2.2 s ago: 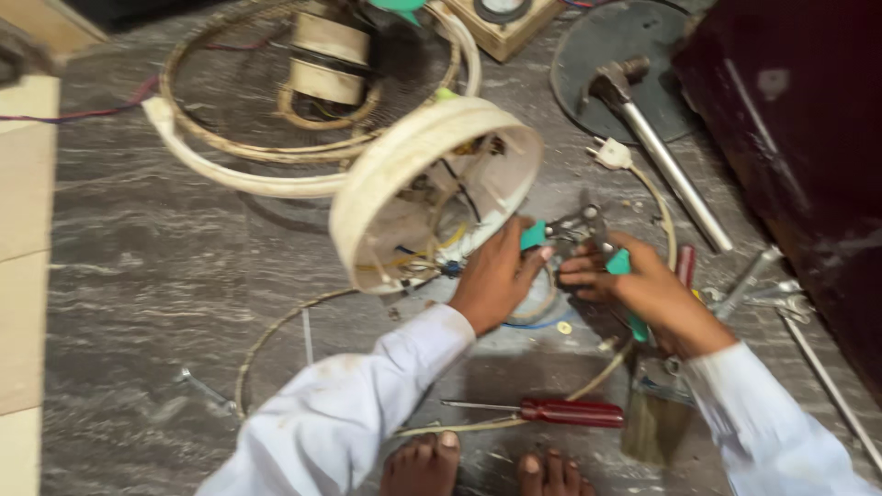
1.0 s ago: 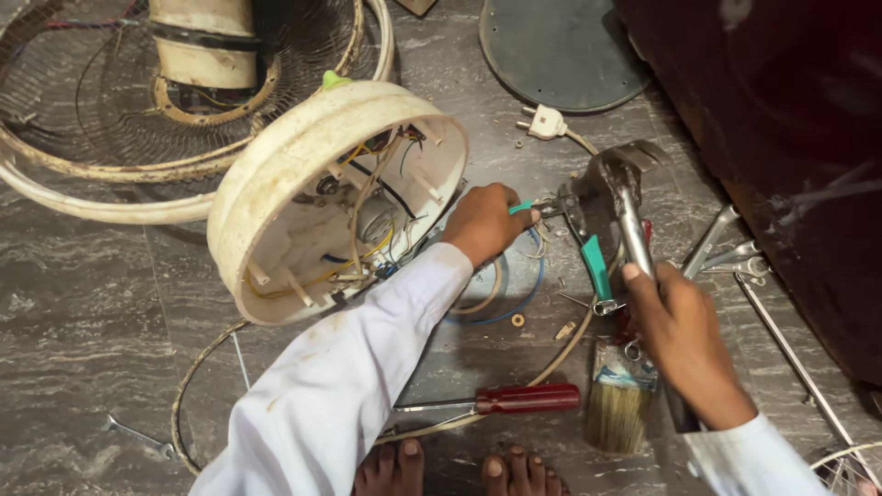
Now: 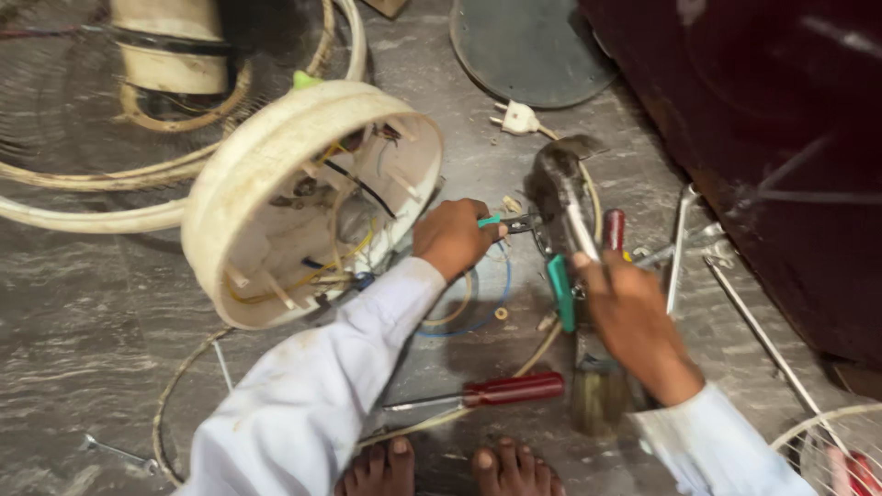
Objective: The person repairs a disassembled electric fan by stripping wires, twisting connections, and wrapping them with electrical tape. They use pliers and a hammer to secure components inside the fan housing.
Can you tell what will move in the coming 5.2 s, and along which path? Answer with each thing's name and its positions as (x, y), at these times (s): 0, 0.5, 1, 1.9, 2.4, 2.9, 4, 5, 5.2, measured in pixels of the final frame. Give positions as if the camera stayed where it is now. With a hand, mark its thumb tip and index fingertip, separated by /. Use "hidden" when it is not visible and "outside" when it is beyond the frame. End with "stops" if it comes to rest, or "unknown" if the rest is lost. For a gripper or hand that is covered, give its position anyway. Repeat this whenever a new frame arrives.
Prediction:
claw hammer with steel handle: (586, 244) (598, 259) (599, 269) (578, 257) (591, 275) (584, 249) (585, 259) (646, 266) (641, 270)
green-handled wire stripper pliers: (533, 236) (524, 225) (519, 223) (517, 234) (519, 232) (520, 237) (518, 235) (541, 226) (547, 224)
left hand: (506, 231)/(489, 224) (495, 217)/(473, 217) (541, 252)/(478, 200) (541, 261)/(474, 207) (554, 270)/(499, 186) (556, 280)/(491, 193) (560, 275)/(491, 189) (537, 236)/(537, 232) (537, 227)/(513, 215)
right hand: (588, 261)/(593, 292) (592, 278)/(599, 303) (594, 284)/(598, 316) (573, 269)/(586, 294) (582, 285)/(589, 313) (575, 263)/(582, 283) (579, 277)/(590, 295) (622, 287)/(614, 315) (624, 293)/(619, 321)

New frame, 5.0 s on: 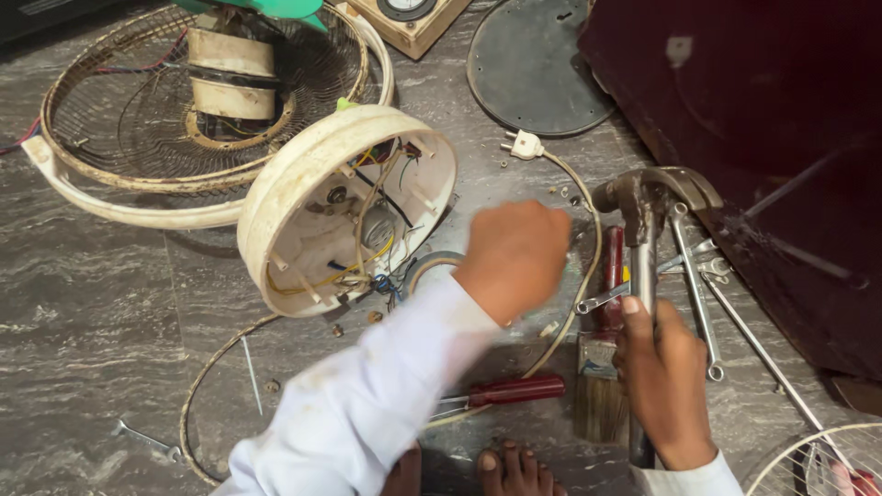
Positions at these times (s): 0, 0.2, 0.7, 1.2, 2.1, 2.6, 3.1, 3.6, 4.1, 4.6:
claw hammer with steel handle: (644, 278) (639, 282) (599, 290) (583, 307) (627, 277) (624, 271) stops
green-handled wire stripper pliers: (550, 248) (555, 246) (537, 272) (534, 280) (546, 268) (571, 245) (576, 227) (561, 223) (605, 220) (556, 240)
left hand: (544, 255)/(544, 251) (545, 248)/(523, 237) (576, 318)/(511, 224) (570, 317)/(508, 229) (496, 255)/(490, 226) (500, 243)/(488, 231) (520, 262)/(508, 244) (511, 273)/(500, 253) (385, 271)/(382, 267) (496, 294)/(488, 286)
right hand: (626, 304)/(619, 333) (628, 311)/(624, 339) (591, 311)/(597, 329) (577, 319)/(594, 327) (615, 293)/(644, 304) (562, 294)/(552, 243) (555, 279)/(542, 204) (556, 278)/(518, 222) (582, 267)/(584, 200) (536, 298)/(520, 262)

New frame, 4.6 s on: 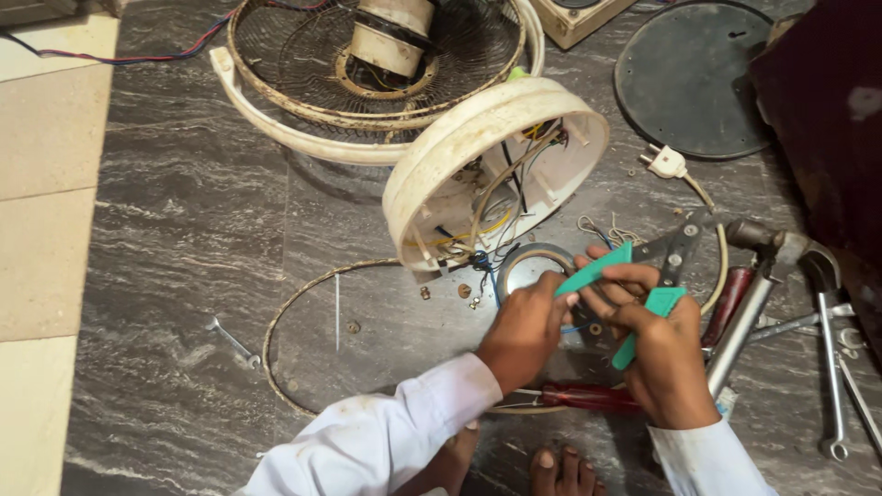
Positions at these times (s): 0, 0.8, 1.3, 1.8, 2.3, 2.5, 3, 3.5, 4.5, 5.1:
green-handled wire stripper pliers: (653, 265) (710, 291) (643, 275) (629, 276) (612, 269) (622, 269) (614, 276) (609, 277) (610, 285) (616, 284)
roll of black electrical tape: (535, 281) (535, 281) (535, 281) (535, 281) (535, 281) (553, 297) (557, 287) (554, 286) (552, 284) (550, 278)
bunch of thin blue and black wires: (481, 260) (481, 260) (481, 260) (481, 260) (491, 249) (503, 244) (519, 253) stops
left hand: (572, 302)/(564, 292) (596, 315)/(585, 296) (499, 260)/(495, 249) (519, 304)/(507, 290) (506, 263)/(498, 252) (512, 266)/(511, 256) (517, 260)/(526, 247) (524, 253)/(526, 249) (525, 248)/(525, 247) (523, 241)/(526, 243)
right hand: (616, 317)/(609, 277) (658, 326)/(662, 259) (623, 302)/(664, 237) (615, 314)/(651, 243) (613, 301)/(637, 227) (626, 303)/(642, 225) (633, 310)/(622, 232) (633, 315)/(627, 239) (635, 305)/(637, 265) (614, 307)/(647, 278)

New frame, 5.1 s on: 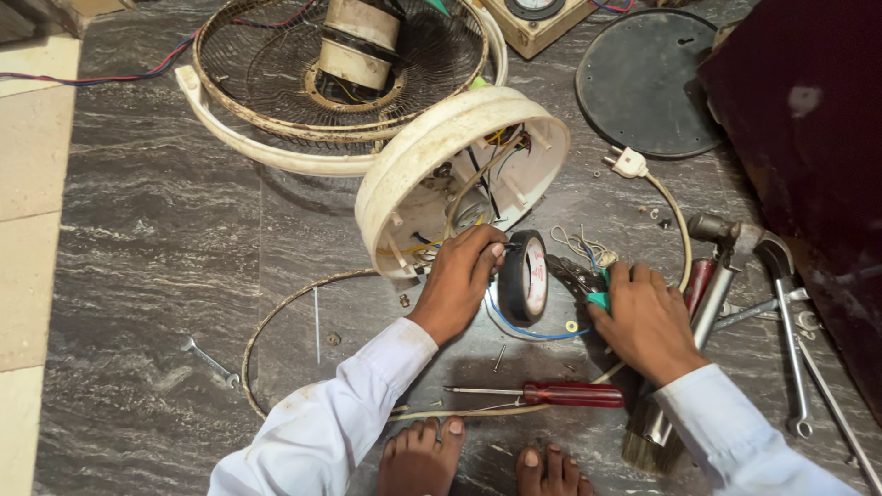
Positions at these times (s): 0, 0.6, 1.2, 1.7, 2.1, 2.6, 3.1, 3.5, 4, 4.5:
green-handled wire stripper pliers: (588, 281) (654, 290) stops
roll of black electrical tape: (522, 278) (515, 291) (515, 282) (500, 277) (548, 254) (555, 262) (558, 269) (561, 273) (573, 283) (587, 263)
bunch of thin blue and black wires: (496, 251) (497, 252) (504, 252) (496, 245) (518, 253) (517, 263) (526, 263) (488, 272) (501, 264) (492, 262)
left hand: (499, 245)/(503, 247) (510, 245)/(509, 238) (507, 237)/(504, 236) (501, 228)/(499, 226) (517, 250)/(517, 239) (514, 282)/(505, 264) (519, 270)/(517, 261) (476, 232)/(484, 238) (505, 261)/(508, 242) (492, 252)/(482, 222)
right hand: (591, 305)/(621, 275) (518, 247)/(503, 269) (520, 240)/(513, 267) (514, 233)/(496, 249) (531, 255)/(538, 258) (528, 288)/(527, 267) (540, 261)/(538, 278) (627, 236)/(605, 247) (544, 277)/(566, 285) (545, 284)/(560, 274)

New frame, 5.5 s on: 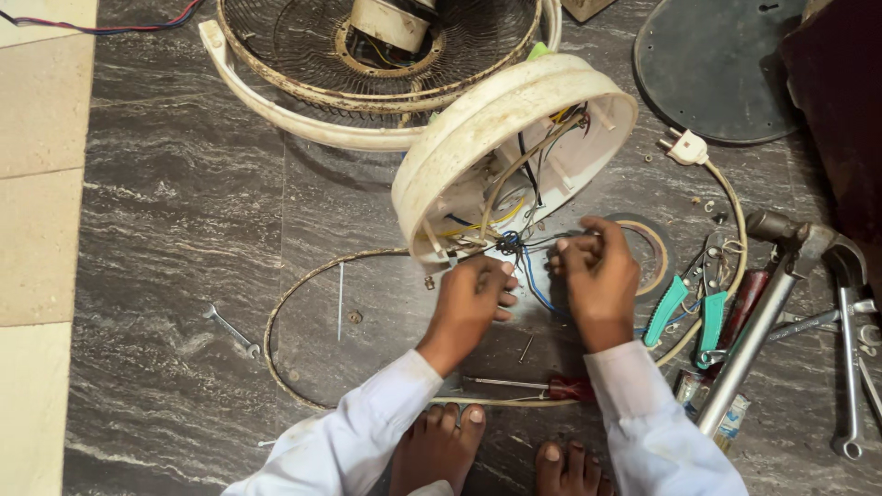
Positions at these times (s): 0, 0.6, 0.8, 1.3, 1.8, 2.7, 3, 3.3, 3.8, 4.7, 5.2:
bunch of thin blue and black wires: (513, 245) (516, 255) (520, 255) (521, 257) (516, 260) (521, 256) (529, 249) stops
black sleeved wire: (529, 169) (529, 169) (529, 169) (529, 169) (529, 169) (581, 162) (551, 179) (557, 176) (560, 176) (551, 183) (548, 181)
left hand: (507, 263)/(512, 273) (518, 268)/(524, 267) (529, 278)/(526, 266) (525, 274)/(523, 267) (515, 285)/(522, 275) (521, 256)/(521, 252) (525, 252)/(524, 245) (529, 248)/(527, 243) (530, 244)/(531, 239) (530, 248)/(534, 242) (530, 249)/(533, 247)
right hand: (567, 243)/(579, 228) (534, 267)/(530, 262) (542, 264)/(535, 263) (543, 262)/(535, 264) (546, 219)/(551, 197) (587, 195)/(581, 201) (568, 237)/(561, 221) (561, 241)/(566, 221) (564, 243)/(569, 224) (563, 248)/(568, 229) (555, 249)/(561, 229)

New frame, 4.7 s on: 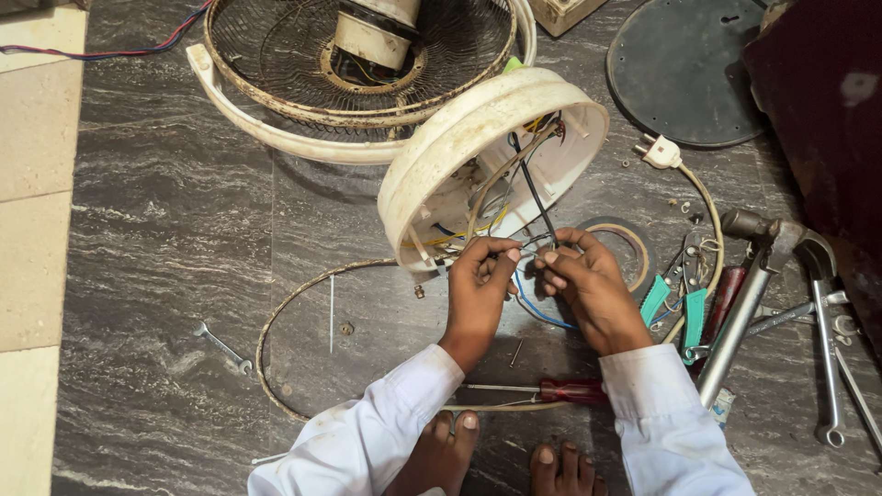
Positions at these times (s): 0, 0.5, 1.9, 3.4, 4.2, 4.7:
black sleeved wire: (535, 190) (532, 189) (512, 197) (511, 192) (520, 188) (520, 188)
left hand: (518, 255)/(521, 248) (518, 255)/(521, 254) (523, 269)/(514, 257) (517, 270)/(512, 263) (520, 274)/(522, 265) (524, 281)/(523, 275)
right hand: (550, 254)/(555, 236) (543, 255)/(548, 235) (529, 259)/(531, 250) (526, 266)/(538, 259) (532, 280)/(539, 266) (531, 276)/(532, 271)

